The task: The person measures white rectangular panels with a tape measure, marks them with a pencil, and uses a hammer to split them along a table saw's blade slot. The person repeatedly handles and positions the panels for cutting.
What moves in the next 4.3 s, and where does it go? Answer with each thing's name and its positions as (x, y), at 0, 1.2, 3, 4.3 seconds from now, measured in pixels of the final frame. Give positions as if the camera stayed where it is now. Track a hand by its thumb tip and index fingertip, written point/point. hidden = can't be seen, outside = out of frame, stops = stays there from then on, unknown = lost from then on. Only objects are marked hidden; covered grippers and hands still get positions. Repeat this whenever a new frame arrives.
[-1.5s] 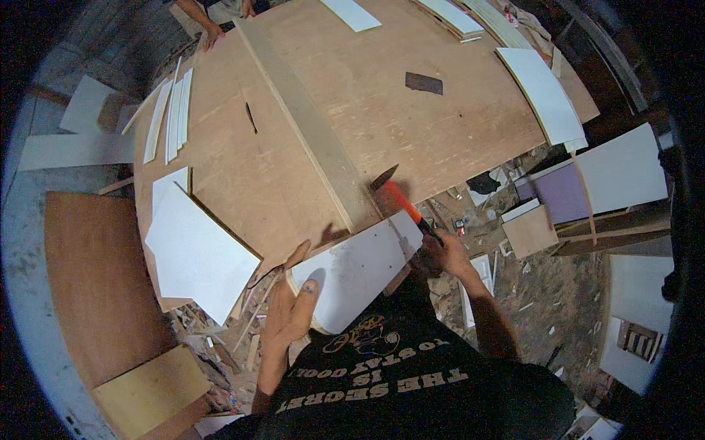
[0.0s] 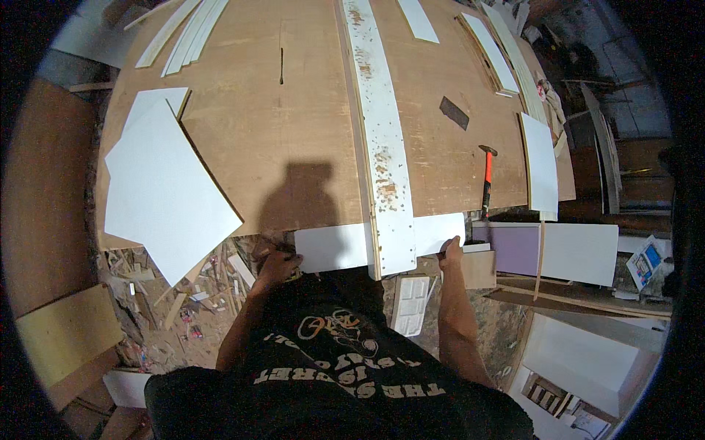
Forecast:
long white T-shaped saw fence: (380, 143) (369, 92) (393, 119) (392, 118)
blue tape measure with yellow blade: hidden (198, 104) (213, 98) (212, 95)
left hand: (299, 258)/(296, 259) (206, 102)/(208, 104) (215, 97)/(217, 93) (213, 97)/(217, 88)
right hand: (457, 238)/(447, 242) (348, 81)/(349, 81) (402, 147)/(411, 141) (400, 147)/(408, 141)

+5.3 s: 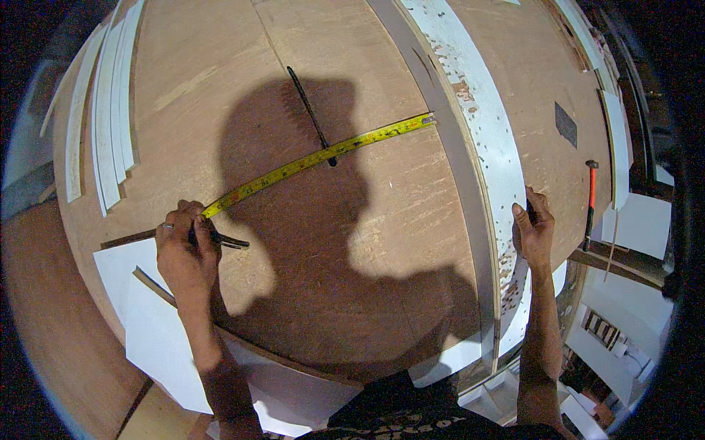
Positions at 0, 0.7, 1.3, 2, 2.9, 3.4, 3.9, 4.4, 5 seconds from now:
orange-handled hammer: (592, 198) (592, 198) (592, 198) (592, 198) (592, 198) (592, 198) (592, 198) (568, 234) (574, 301)
long white T-shaped saw fence: (485, 159) (483, 154) (482, 149) (461, 170) (451, 182) (451, 177) (472, 200) (479, 191) (487, 206)
blue tape measure with yellow blade: (198, 225) (197, 228) (196, 228) (181, 267) (334, 362) (364, 334) (371, 346) stops
left hand: (196, 219)/(196, 207) (196, 219)/(197, 206) (195, 221)/(196, 209) (181, 263)/(178, 249) (337, 357)/(323, 353) (357, 324)/(332, 320) (461, 245)/(435, 224) (472, 243)/(435, 220) (482, 250)/(446, 221)
right hand: (514, 206)/(520, 188) (513, 206)/(519, 190) (512, 205)/(519, 191) (488, 195)/(500, 175) (476, 186)/(476, 161) (472, 186)/(476, 156) (561, 174)/(567, 159) (555, 235)/(551, 234) (557, 304)/(551, 291)

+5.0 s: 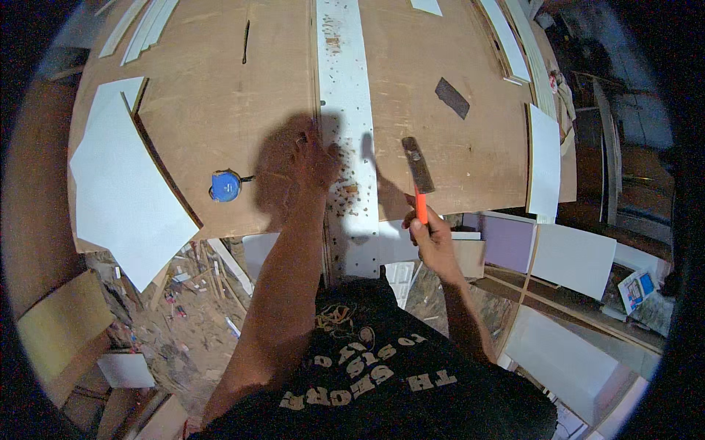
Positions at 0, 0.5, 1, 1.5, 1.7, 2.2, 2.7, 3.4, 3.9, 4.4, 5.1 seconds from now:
orange-handled hammer: (421, 201) (395, 191) (411, 189) (387, 191) (403, 158) (389, 38) outside (365, 10) (418, 119) (391, 214) (402, 235)
long white T-shaped saw fence: (345, 115) (345, 115) (345, 109) (343, 99) (344, 85) (339, 53) (340, 53) (340, 49) (339, 78) (347, 105) (346, 110)
left hand: (337, 150)/(311, 120) (335, 146)/(309, 122) (332, 149)/(305, 126) (338, 153)/(311, 128) (332, 150)/(303, 120) (334, 100)/(300, 73) (335, 106)/(301, 76) (334, 101)/(300, 72) (318, 121)/(295, 90) (325, 225)/(309, 193) (356, 244)/(354, 209)
right hand: (412, 221)/(407, 209) (402, 210)/(405, 203) (400, 210)/(406, 199) (392, 213)/(397, 204) (397, 182)/(400, 170) (391, 75)/(393, 76) (381, 26)/(390, 29) (370, 36)/(382, 43) (410, 155)/(403, 162) (403, 242)/(407, 236) (397, 264)/(396, 263)

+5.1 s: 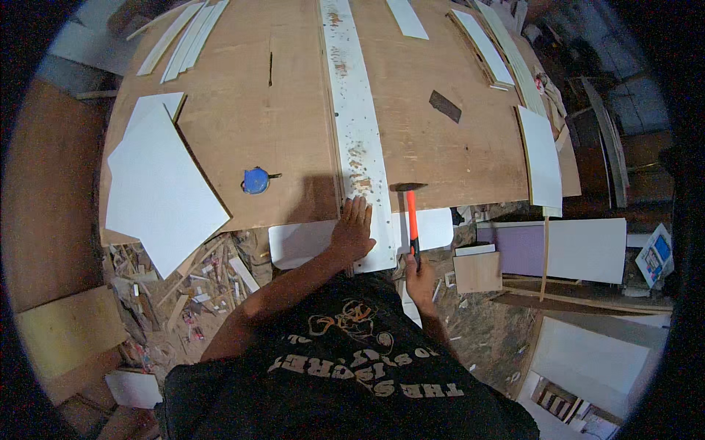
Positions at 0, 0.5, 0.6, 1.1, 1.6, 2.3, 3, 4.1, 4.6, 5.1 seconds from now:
orange-handled hammer: (412, 221) (397, 161) (403, 149) (395, 155) (436, 146) stops
long white T-shaped saw fence: (355, 115) (354, 116) (355, 115) (351, 115) (354, 92) stops
blue tape measure with yellow blade: (256, 180) (256, 180) (256, 180) (256, 180) (256, 180) (295, 155) (467, 176) stops
large white rectangular panel: (163, 192) (163, 192) (163, 192) (163, 192) (163, 192) (169, 189) (210, 155) (345, 234) (452, 304) (397, 348)
left hand: (373, 241)/(369, 207) (346, 182)/(340, 150) (345, 182)/(339, 150) (344, 181)/(336, 151) (267, 208)/(247, 192) (174, 244)/(172, 248) (206, 277)/(194, 270) (184, 293)/(191, 284) (240, 217)/(245, 210) (324, 355)/(340, 343)
right hand: (411, 255)/(411, 256) (404, 188)/(409, 192) (406, 183)/(411, 185) (400, 185)/(408, 188) (435, 169)/(444, 162) (289, 159)/(300, 140) (419, 153)/(424, 134) (376, 293)/(377, 269) (430, 365)/(435, 346) (384, 379)/(376, 367)

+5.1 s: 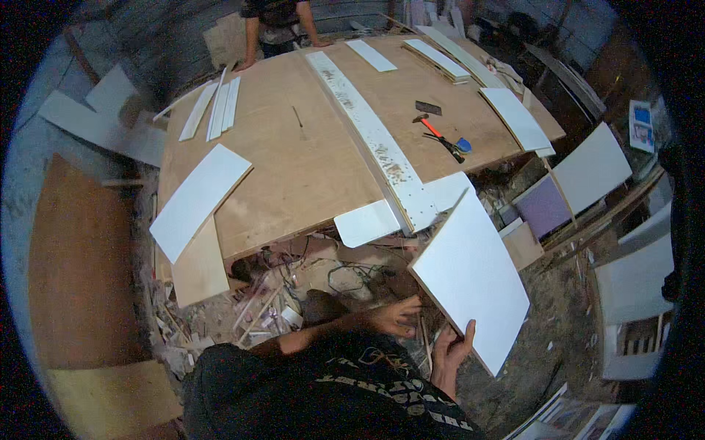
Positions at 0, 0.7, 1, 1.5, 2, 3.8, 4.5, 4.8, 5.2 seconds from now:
large white rectangular panel: (471, 277) (346, 229) (334, 210) (344, 201) (336, 190) (327, 168) (323, 157) (323, 154) (321, 147)
left hand: (410, 320)/(420, 308) (283, 209)/(298, 208) (288, 178)/(290, 182) (301, 177)/(288, 190) (314, 191)/(292, 180) (311, 173)/(294, 163) (304, 155)/(290, 147) (303, 154)/(291, 145) (297, 148)/(288, 140)
right hand: (473, 325)/(461, 319) (416, 282)/(408, 277) (372, 262)/(376, 266) (367, 267)/(377, 271) (371, 249)/(366, 229) (363, 233)/(353, 210) (359, 214)/(345, 188) (357, 209)/(345, 184) (353, 198)/(341, 174)

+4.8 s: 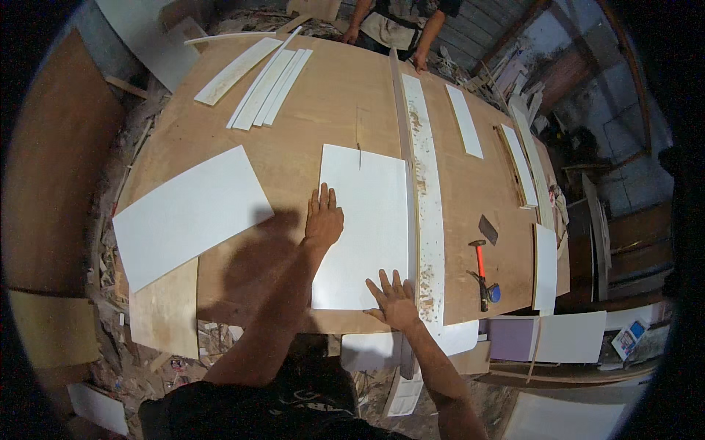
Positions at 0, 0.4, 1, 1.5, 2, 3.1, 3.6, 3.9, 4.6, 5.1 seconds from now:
large white rectangular panel: (362, 225) (363, 213) (363, 186) (362, 174) (364, 171) (363, 138) (363, 134) (363, 133) (378, 104) (373, 82)
narrow white panel strip: hidden hidden hidden hidden hidden hidden hidden hidden (340, 120) (316, 110)
left hand: (339, 211)/(330, 190) (334, 196)/(329, 178) (332, 169)/(330, 153) (334, 184)/(327, 166) (330, 202)/(324, 182) (333, 160)/(325, 143) (332, 154)/(325, 138) (332, 151)/(324, 136) (328, 139)/(322, 124) (283, 122)/(286, 111)
right hand: (367, 314)/(369, 281) (369, 300)/(370, 266) (369, 268)/(371, 235) (369, 252)/(372, 219) (378, 247)/(380, 216) (378, 204)/(382, 175) (382, 199)/(382, 169) (383, 195)/(381, 166) (383, 152)/(383, 131) (482, 234)/(483, 225)

